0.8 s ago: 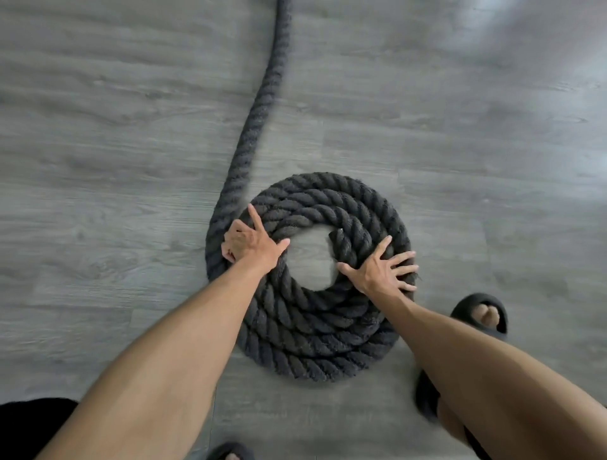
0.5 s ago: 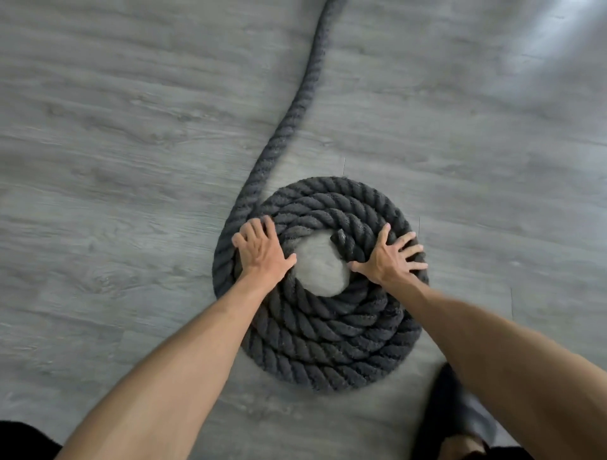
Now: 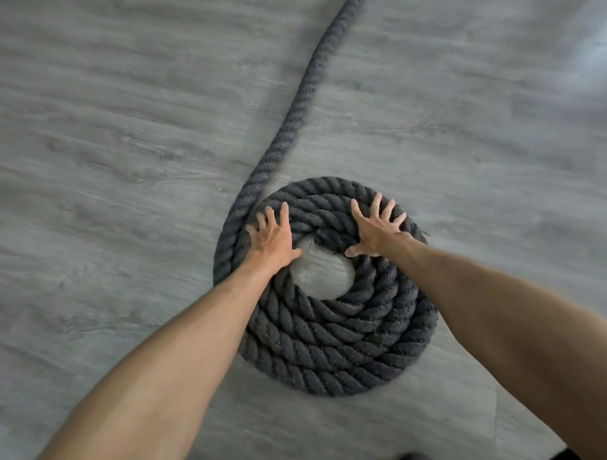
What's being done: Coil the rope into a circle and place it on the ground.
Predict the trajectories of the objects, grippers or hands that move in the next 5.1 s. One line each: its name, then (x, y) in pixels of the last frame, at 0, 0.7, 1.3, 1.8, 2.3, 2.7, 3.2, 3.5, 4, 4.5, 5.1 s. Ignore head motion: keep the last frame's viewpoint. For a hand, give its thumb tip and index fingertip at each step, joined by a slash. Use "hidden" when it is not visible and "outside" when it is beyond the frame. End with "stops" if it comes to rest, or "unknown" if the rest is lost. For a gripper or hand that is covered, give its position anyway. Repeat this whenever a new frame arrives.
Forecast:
thick dark gray rope coil: (324, 283) (351, 241) (347, 211) (333, 154) (351, 104) (368, 83) (375, 67) (374, 59) (385, 11) outside outside
left hand: (305, 249)/(283, 199) (349, 190)/(338, 141) (338, 163)/(317, 127) (305, 126)/(279, 111) (348, 70)/(328, 40) (357, 54)/(328, 30) (370, 42)/(350, 7) (377, 26)/outside outside outside outside
right hand: (347, 254)/(354, 199) (367, 204)/(356, 153) (375, 211)/(435, 187) (372, 146)/(382, 109) (376, 82)/(361, 51) (370, 55)/(351, 25) (394, 66)/(416, 39) (400, 52)/(411, 26) outside outside outside

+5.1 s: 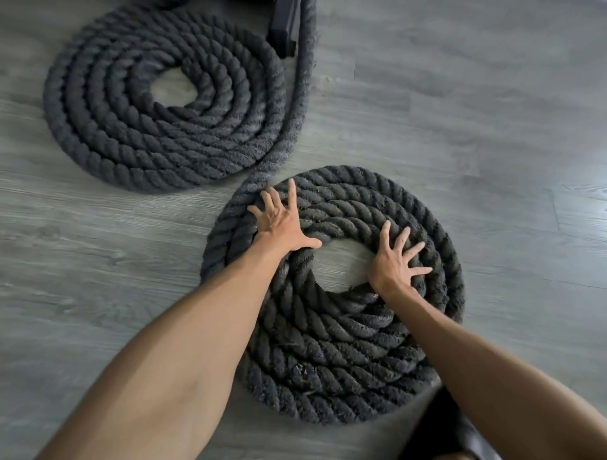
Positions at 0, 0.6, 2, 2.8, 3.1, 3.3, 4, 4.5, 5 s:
thick dark gray rope coil: (337, 287) (367, 235) (379, 212) (374, 138) (374, 128) (370, 132) (374, 86) (376, 69) (376, 69)
thick dark gray rope coil: (166, 98) (166, 98) (166, 98) (166, 98) (166, 98) (166, 98) (166, 98) (166, 98) (184, 109)
left hand: (321, 246)/(288, 180) (353, 213)/(292, 177) (374, 126)/(334, 83) (358, 75)/(321, 46) (366, 65)/(322, 44) (374, 49)/(336, 12) (371, 34)/(334, 12) outside/(286, 16) (151, 97)/(132, 96)
right hand: (390, 272)/(388, 222) (413, 189)/(390, 153) (402, 140)/(428, 120) (373, 66)/(370, 35) (382, 57)/(394, 25) (400, 78)/(424, 52) (398, 32)/(399, 5) outside (217, 106)/(217, 90)

